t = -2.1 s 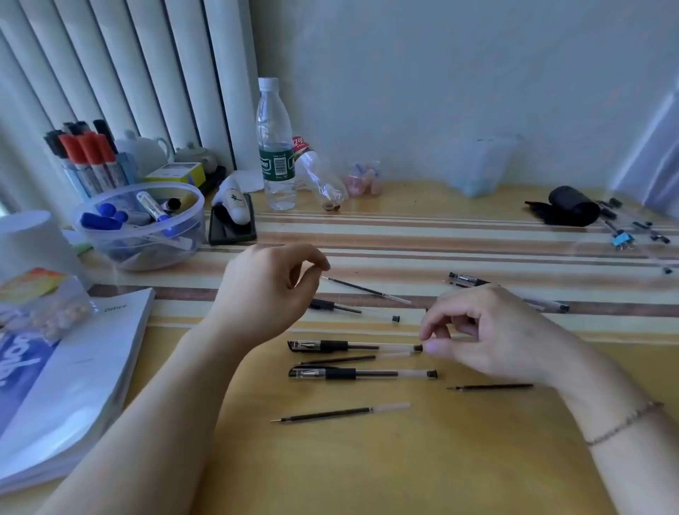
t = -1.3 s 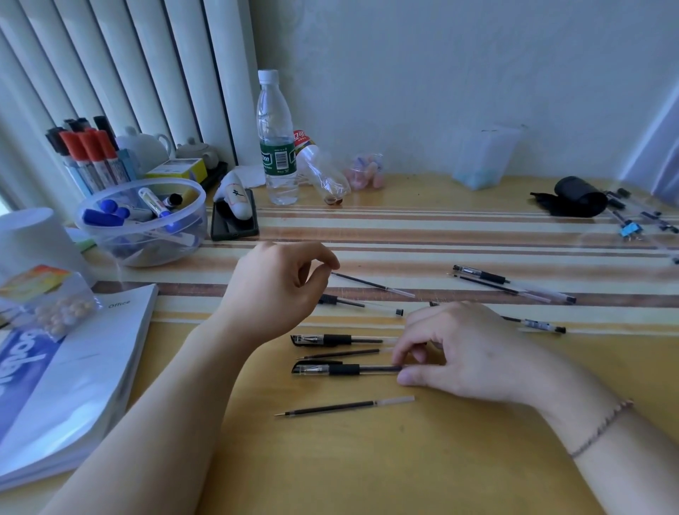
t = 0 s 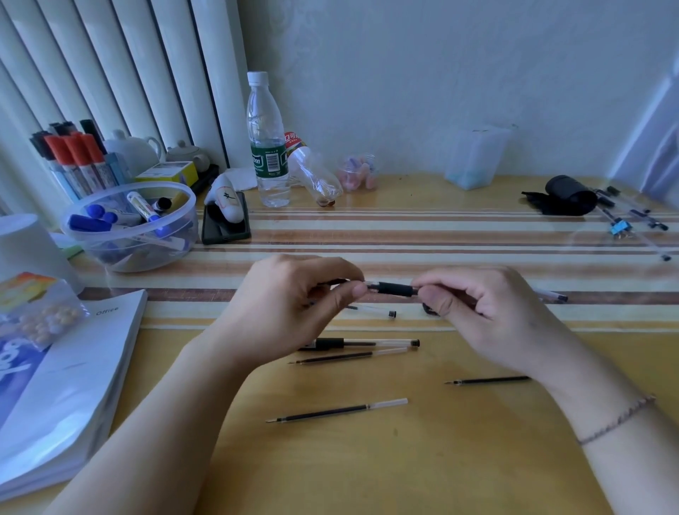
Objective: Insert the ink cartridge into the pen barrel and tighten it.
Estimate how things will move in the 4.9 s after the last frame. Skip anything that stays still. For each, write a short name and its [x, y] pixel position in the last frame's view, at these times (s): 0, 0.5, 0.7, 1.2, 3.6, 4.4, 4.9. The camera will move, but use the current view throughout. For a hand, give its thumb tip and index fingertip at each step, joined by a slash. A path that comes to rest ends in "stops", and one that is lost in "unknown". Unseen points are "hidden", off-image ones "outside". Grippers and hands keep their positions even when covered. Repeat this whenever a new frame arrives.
clear gel pen with black grip: [408, 290] [406, 286] [396, 294] [381, 304] hidden [412, 290] [411, 295]
black ink cartridge: [337, 411] [337, 411] [337, 411] [337, 411] hidden [336, 252] [339, 254]
left hand: [366, 284]/[366, 284] [365, 269]/[334, 304] [361, 274]/[339, 304] [354, 270]/[324, 306] unknown
right hand: [423, 286]/[402, 286] [408, 287]/[410, 277] [405, 282]/[394, 293] [368, 306]/[382, 298] unknown

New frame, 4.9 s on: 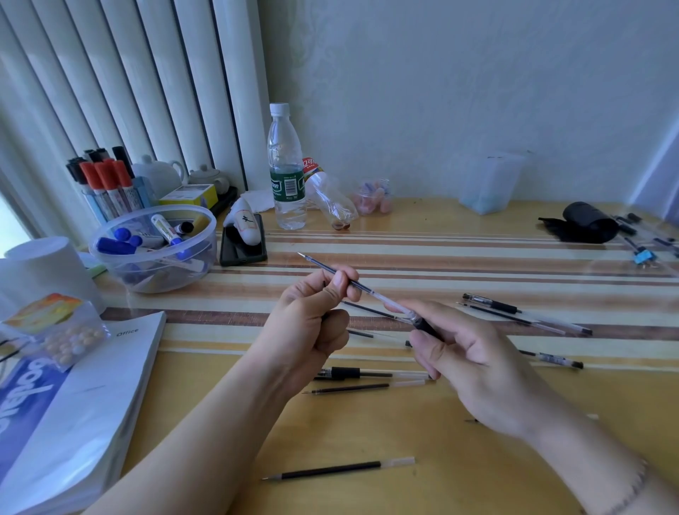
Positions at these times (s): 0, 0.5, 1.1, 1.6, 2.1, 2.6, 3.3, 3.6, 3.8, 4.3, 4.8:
clear gel pen with black grip: [431, 330] [433, 320] [425, 315] [419, 325] [423, 337] [415, 337] [437, 318] [431, 323] [423, 333] [370, 400] [360, 440]
black ink cartridge: [358, 285] [391, 265] [404, 290] hidden hidden hidden hidden hidden hidden hidden hidden
left hand: [348, 277]/[357, 281] [381, 302]/[389, 277] [395, 304]/[384, 295] [392, 318]/[381, 310] [397, 329]/[387, 320] [397, 333]/[387, 324] [357, 314]/[373, 302] [370, 315]/[386, 306] [379, 328]/[400, 323] [338, 264]/[369, 275] [354, 368]/[349, 361]
right hand: [413, 337]/[385, 301] [423, 318]/[399, 322] [428, 320]/[394, 307] [417, 333]/[400, 317] [404, 352]/[419, 337] [413, 335]/[425, 345] [437, 330]/[436, 319] [433, 335]/[430, 325] [425, 343]/[424, 333] [374, 410]/[372, 396] [367, 403]/[370, 394]

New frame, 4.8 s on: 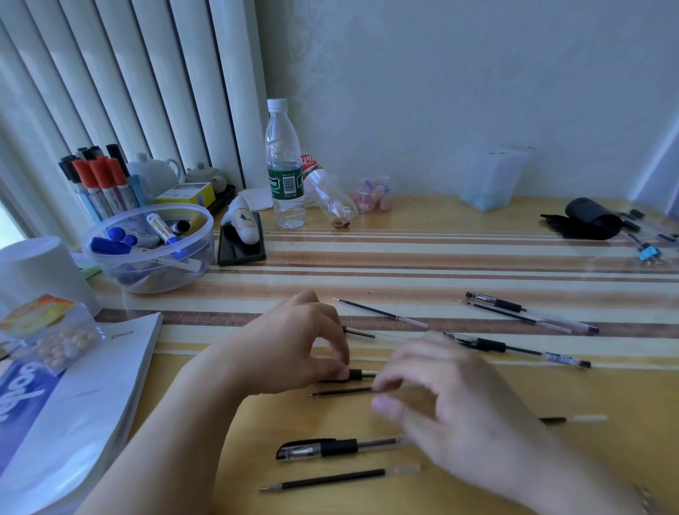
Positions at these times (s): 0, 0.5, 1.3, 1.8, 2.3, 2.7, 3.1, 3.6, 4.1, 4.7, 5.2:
clear gel pen with black grip: [364, 375] [394, 344] [403, 353] [403, 359] [430, 339] [430, 338] [493, 300] [462, 336] [435, 368] [455, 323] [441, 310]
black ink cartridge: [353, 391] [353, 391] [353, 391] [353, 391] [353, 391] [353, 391] [353, 391] [353, 391] [365, 375] [381, 298] [355, 273]
black ink cartridge: hidden hidden hidden hidden hidden hidden [375, 291] [358, 348] [340, 412] stops
left hand: [356, 370]/[351, 362] [382, 341]/[387, 336] [410, 355]/[405, 363] [412, 364]/[404, 365] [392, 317]/[376, 345] [385, 313]/[378, 340] [323, 286]/[329, 305] [292, 246]/[309, 255] [323, 269]/[334, 279] [376, 315]/[392, 308] [360, 277]/[369, 282]
right hand: [371, 407]/[373, 397] [392, 355]/[379, 336] [403, 354]/[409, 383] [409, 354]/[425, 391] [420, 355]/[421, 351] [409, 354]/[433, 344] [478, 315]/[482, 317] [429, 339]/[426, 341] [396, 378]/[393, 360] [414, 325]/[416, 341] [446, 298]/[409, 316]

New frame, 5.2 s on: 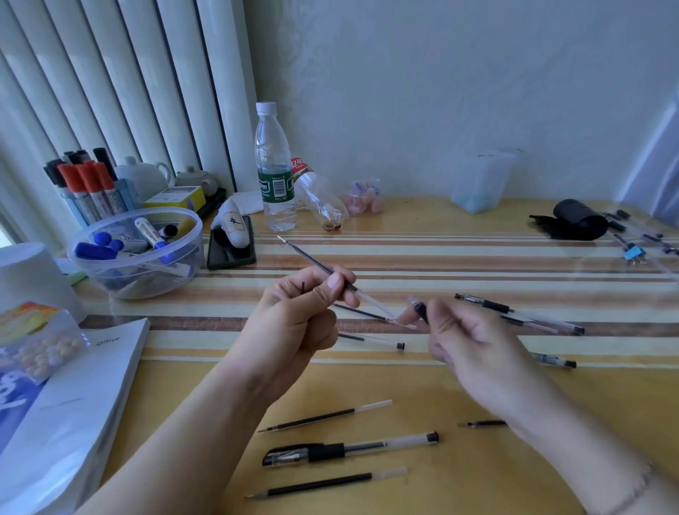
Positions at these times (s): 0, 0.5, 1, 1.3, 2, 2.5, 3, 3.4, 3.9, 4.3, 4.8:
clear gel pen with black grip: [423, 313] [405, 328] [408, 323] [424, 311] [418, 335] [427, 349] [407, 343] [415, 348] [427, 331] [423, 334] [417, 341]
black ink cartridge: [335, 277] [339, 280] [366, 282] [409, 286] [385, 317] hidden hidden hidden hidden hidden hidden
left hand: [347, 280]/[355, 285] [339, 281]/[347, 284] [381, 311]/[388, 298] [379, 318]/[378, 306] [386, 316]/[376, 308] [394, 354]/[389, 346] [389, 345]/[381, 340] [386, 343]/[383, 349] [346, 322]/[372, 314] [363, 335]/[366, 344] [379, 349]/[370, 364]
right hand: [431, 300]/[396, 318] [407, 329]/[376, 317] [414, 324]/[383, 313] [423, 313]/[404, 302] [399, 340]/[397, 328] [407, 364]/[390, 343] [403, 344]/[409, 359] [402, 361]/[416, 360] [422, 337]/[416, 329] [423, 342]/[413, 332] [419, 350]/[410, 337]

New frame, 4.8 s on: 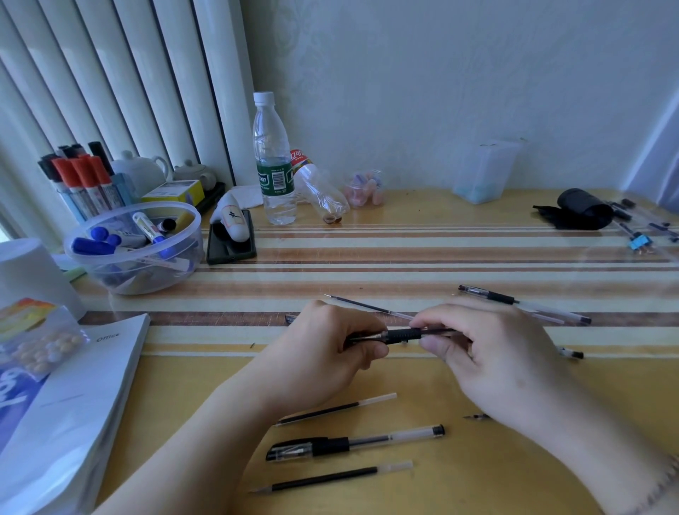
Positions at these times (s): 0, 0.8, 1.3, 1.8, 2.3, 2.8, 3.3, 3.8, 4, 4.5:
clear gel pen with black grip: [421, 333] [374, 360] [364, 378] stops
clear gel pen with black grip and label: [568, 353] [568, 353] [568, 353] [435, 321] [426, 340] [430, 326] [434, 324] [490, 312] [486, 319] [541, 332]
black ink cartridge: hidden hidden hidden hidden hidden hidden hidden [412, 315] [426, 324] [506, 357]
left hand: [382, 342]/[373, 357] [350, 293]/[353, 311] [348, 279]/[337, 313] [401, 341]/[399, 300] [401, 342]/[389, 333] [381, 303]/[362, 336] [369, 309]/[367, 330] [368, 305]/[369, 326] [392, 312]/[389, 334] [377, 304]/[373, 325]
right hand: [423, 342]/[414, 330] [373, 362]/[365, 355] [447, 324]/[442, 306] [432, 323]/[429, 325] [419, 335]/[404, 335] [420, 325]/[412, 328] [417, 336]/[431, 324] [434, 328]/[427, 312] [436, 330]/[434, 323] [513, 372]/[511, 350]

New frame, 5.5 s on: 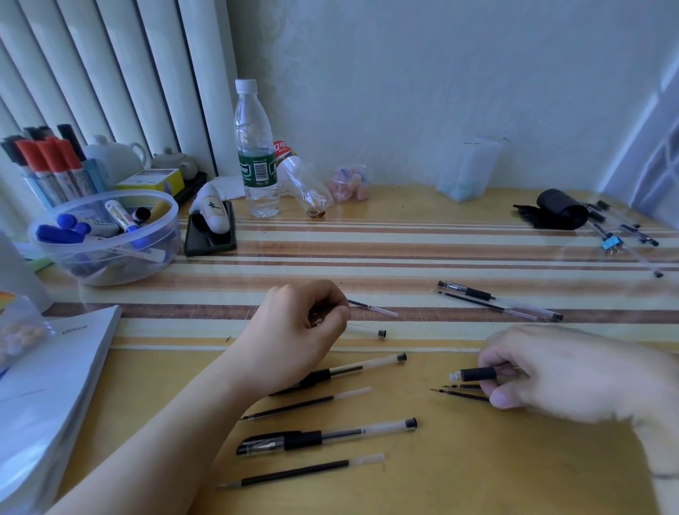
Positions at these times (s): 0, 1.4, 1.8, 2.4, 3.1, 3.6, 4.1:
clear gel pen with black grip and label: [499, 373] [408, 300] [416, 310] [439, 312] [398, 324] [390, 328] [411, 331]
black ink cartridge: [472, 396] [332, 267] [333, 272] [433, 233] hidden hidden hidden
left hand: [343, 306]/[346, 323] [309, 257]/[321, 260] [314, 258]/[328, 266] [353, 298]/[355, 278] [373, 303]/[359, 302] [384, 321]/[371, 324] [377, 322]/[369, 318]
right hand: [482, 396]/[490, 395] [409, 305]/[383, 294] [406, 311]/[383, 292] [442, 280]/[412, 265] [383, 332]/[386, 317] [386, 332]/[373, 322] [382, 341]/[389, 319]

